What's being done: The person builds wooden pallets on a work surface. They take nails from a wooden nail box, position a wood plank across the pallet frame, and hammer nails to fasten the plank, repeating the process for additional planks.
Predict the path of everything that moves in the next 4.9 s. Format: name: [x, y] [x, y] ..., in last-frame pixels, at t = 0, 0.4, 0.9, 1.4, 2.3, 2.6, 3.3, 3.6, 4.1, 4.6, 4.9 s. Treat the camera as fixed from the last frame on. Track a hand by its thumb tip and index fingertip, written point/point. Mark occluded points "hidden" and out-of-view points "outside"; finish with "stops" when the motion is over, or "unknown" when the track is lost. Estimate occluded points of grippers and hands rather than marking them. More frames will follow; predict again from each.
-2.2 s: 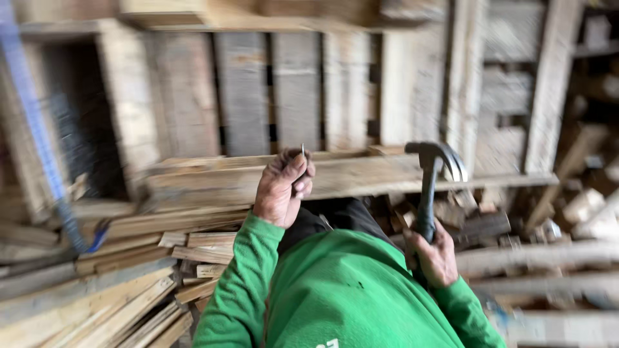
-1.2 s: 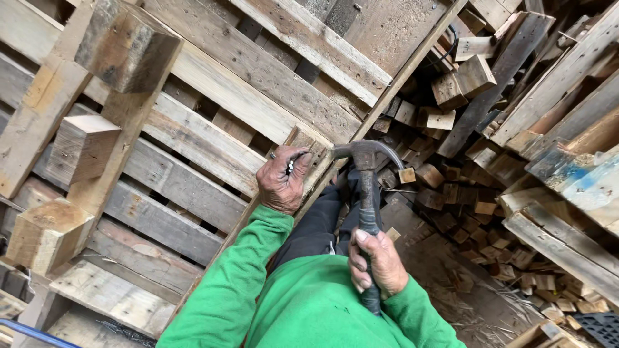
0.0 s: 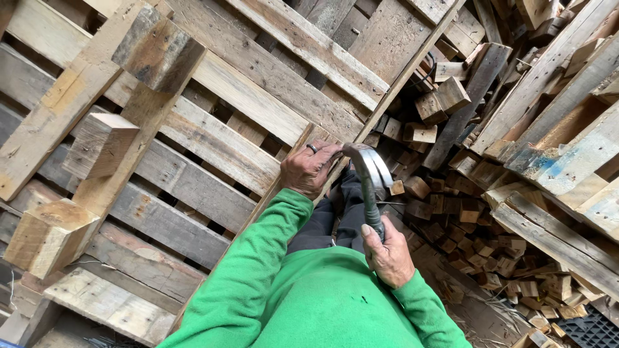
claw hammer: [368, 189] [367, 188] [370, 188] [367, 184] [427, 194] [389, 155] [360, 141] [362, 135] [372, 112] [532, 23] [355, 110]
handful of nails: [325, 160] [325, 159] [298, 153] [298, 147] [295, 134] [276, 134] [291, 161] [299, 158] [295, 137] [268, 144] [263, 140]
left hand: [331, 157]/[338, 144] [329, 157]/[337, 144] [306, 140]/[303, 135] [308, 136]/[300, 135] [300, 128]/[298, 119] [281, 120]/[281, 120] [275, 145]/[284, 135] [284, 144]/[295, 142] [304, 125]/[298, 119] [276, 125]/[273, 120] [261, 129]/[256, 125]
right hand: [369, 231]/[369, 232] [363, 233]/[362, 236] [363, 224]/[365, 230] [360, 217]/[359, 225] [390, 233]/[384, 226] [387, 195]/[387, 198] [381, 170]/[391, 175] [390, 165]/[396, 172] [397, 154]/[401, 162] [467, 137]/[433, 145] [388, 141]/[393, 153]

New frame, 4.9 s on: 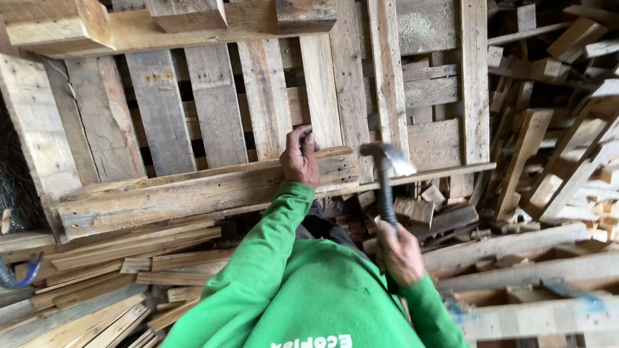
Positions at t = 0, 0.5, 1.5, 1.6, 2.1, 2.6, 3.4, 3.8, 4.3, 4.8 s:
claw hammer: [385, 184] [372, 190] [369, 182] [385, 172] [286, 159] [239, 160] [199, 164] [130, 145] [149, 122] [159, 122]
handful of nails: [304, 141] [299, 136] [299, 131] [298, 128] [211, 178] [122, 220] [97, 195] [95, 184] hidden hidden
left hand: [311, 133]/[309, 127] [308, 131]/[305, 129] [299, 121]/[297, 113] [302, 118]/[301, 110] [200, 162]/[205, 164] [106, 213]/[116, 213] [93, 180]/[77, 180] [92, 174]/[77, 175] [109, 212]/[122, 206] [116, 188]/[126, 193]
right hand: [389, 223]/[381, 233] [382, 224]/[378, 229] [381, 220]/[380, 227] [382, 223]/[382, 233] [313, 204]/[319, 205] [269, 189]/[283, 190] [222, 182]/[241, 176] [153, 185]/[177, 175] [190, 155]/[214, 155] [194, 145]/[221, 163]

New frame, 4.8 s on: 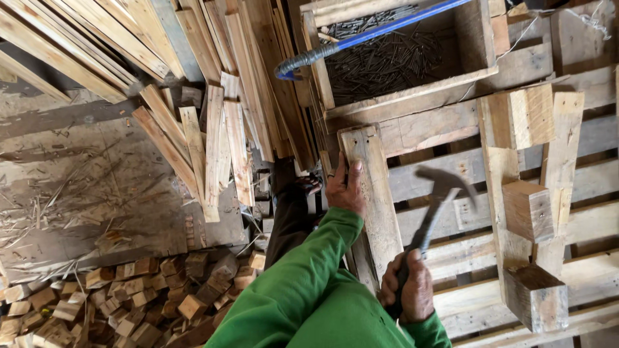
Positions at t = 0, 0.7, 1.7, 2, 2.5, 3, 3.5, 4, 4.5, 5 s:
claw hammer: [430, 215] [406, 160] [409, 153] [608, 208] [422, 211] [417, 222] [400, 224] [409, 210] [602, 308] outside
handful of nails: hidden hidden hidden hidden [334, 183] [345, 167] [335, 164] [355, 161] hidden hidden
left hand: [358, 164]/[340, 153] [334, 157]/[328, 163] [336, 155]/[336, 160] [335, 153]/[337, 149] [325, 160]/[333, 165] [341, 150]/[347, 154] [344, 157]/[347, 159] [366, 158]/[368, 149] [338, 171]/[340, 170] [337, 168]/[340, 172]
right hand: [417, 251]/[396, 267] [411, 209]/[410, 215] [417, 192]/[412, 200] [481, 214]/[463, 204] [404, 255]/[399, 260] [400, 267]/[395, 272] [392, 266]/[388, 273] [393, 257]/[390, 261] [469, 285]/[451, 265] [543, 292]/[506, 255]

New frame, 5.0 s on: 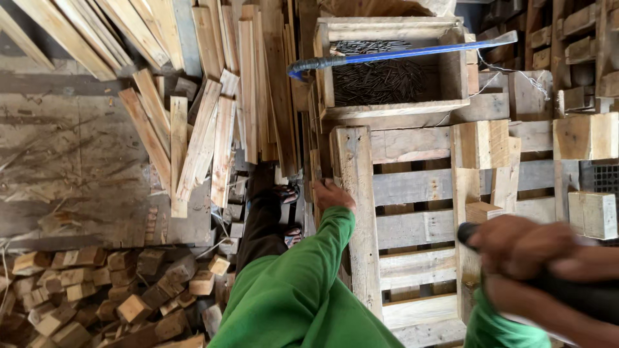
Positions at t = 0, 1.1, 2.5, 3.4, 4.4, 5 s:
claw hammer: [585, 295] [559, 272] [344, 345] [317, 330] outside outside
handful of nails: hidden hidden [349, 251] [347, 256] [365, 240] [370, 244]
left hand: [325, 174]/[326, 178] [325, 174]/[326, 179] [357, 232]/[363, 234] [350, 272]/[351, 269] [370, 253]/[374, 254] [376, 248]/[377, 243]
right hand: [492, 264]/[467, 239] [461, 232]/[440, 221] outside [281, 343]/[277, 342] outside outside

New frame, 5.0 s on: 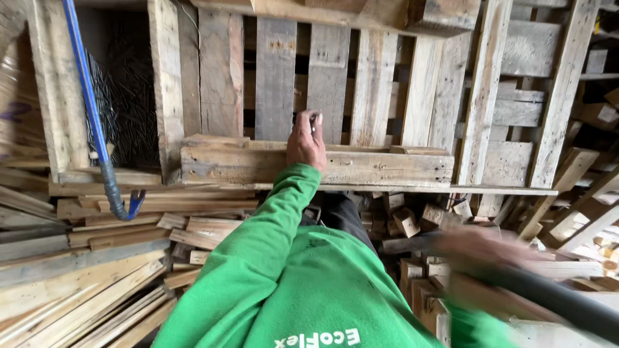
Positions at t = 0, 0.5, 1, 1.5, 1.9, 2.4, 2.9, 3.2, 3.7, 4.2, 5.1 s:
claw hammer: [571, 304] [581, 321] [563, 270] [421, 163] [413, 169] [392, 179] [394, 173] [395, 171] [529, 235] [436, 174] [375, 203]
handful of nails: [313, 123] [311, 122] [310, 115] hidden hidden hidden hidden hidden [298, 111] [291, 116] [304, 174]
left hand: [318, 117]/[315, 113] [320, 118]/[307, 114] [312, 108]/[315, 105] [316, 182]/[306, 136] [297, 168]/[299, 141] [296, 179]/[296, 147] [326, 158]/[304, 136] [328, 151]/[309, 137] [305, 119]/[298, 114] [299, 110]/[296, 106] [318, 178]/[316, 172]
right hand: [471, 260]/[454, 246] [476, 261]/[464, 251] [542, 289]/[483, 238] [414, 211]/[401, 226] [412, 218]/[405, 230] [397, 220]/[395, 227] [392, 208]/[391, 213] [393, 206]/[391, 211] [469, 269]/[441, 246] [413, 221]/[403, 230] [369, 242]/[361, 248]

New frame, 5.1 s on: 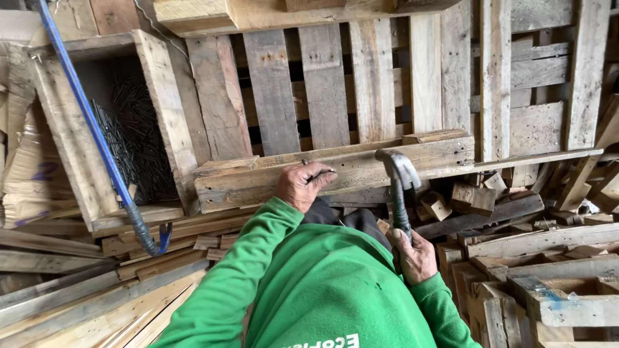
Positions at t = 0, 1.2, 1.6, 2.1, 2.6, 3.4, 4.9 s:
claw hammer: [398, 191] [581, 275] [449, 164] [417, 142] [377, 169] [618, 231] [378, 186]
handful of nails: [317, 176] [307, 153] [279, 126] [275, 120] [275, 120] [276, 121] [312, 146]
left hand: [332, 178]/[330, 172] [314, 148]/[317, 129] [283, 122]/[279, 118] [279, 116]/[276, 113] [280, 117]/[278, 115] [281, 113]/[278, 113] [324, 144]/[320, 137]
right hand: [398, 233]/[391, 240] [460, 289]/[438, 267] [432, 227]/[423, 234] [426, 204]/[422, 214] [403, 212]/[402, 223] outside/[585, 229] [387, 223]/[388, 231]

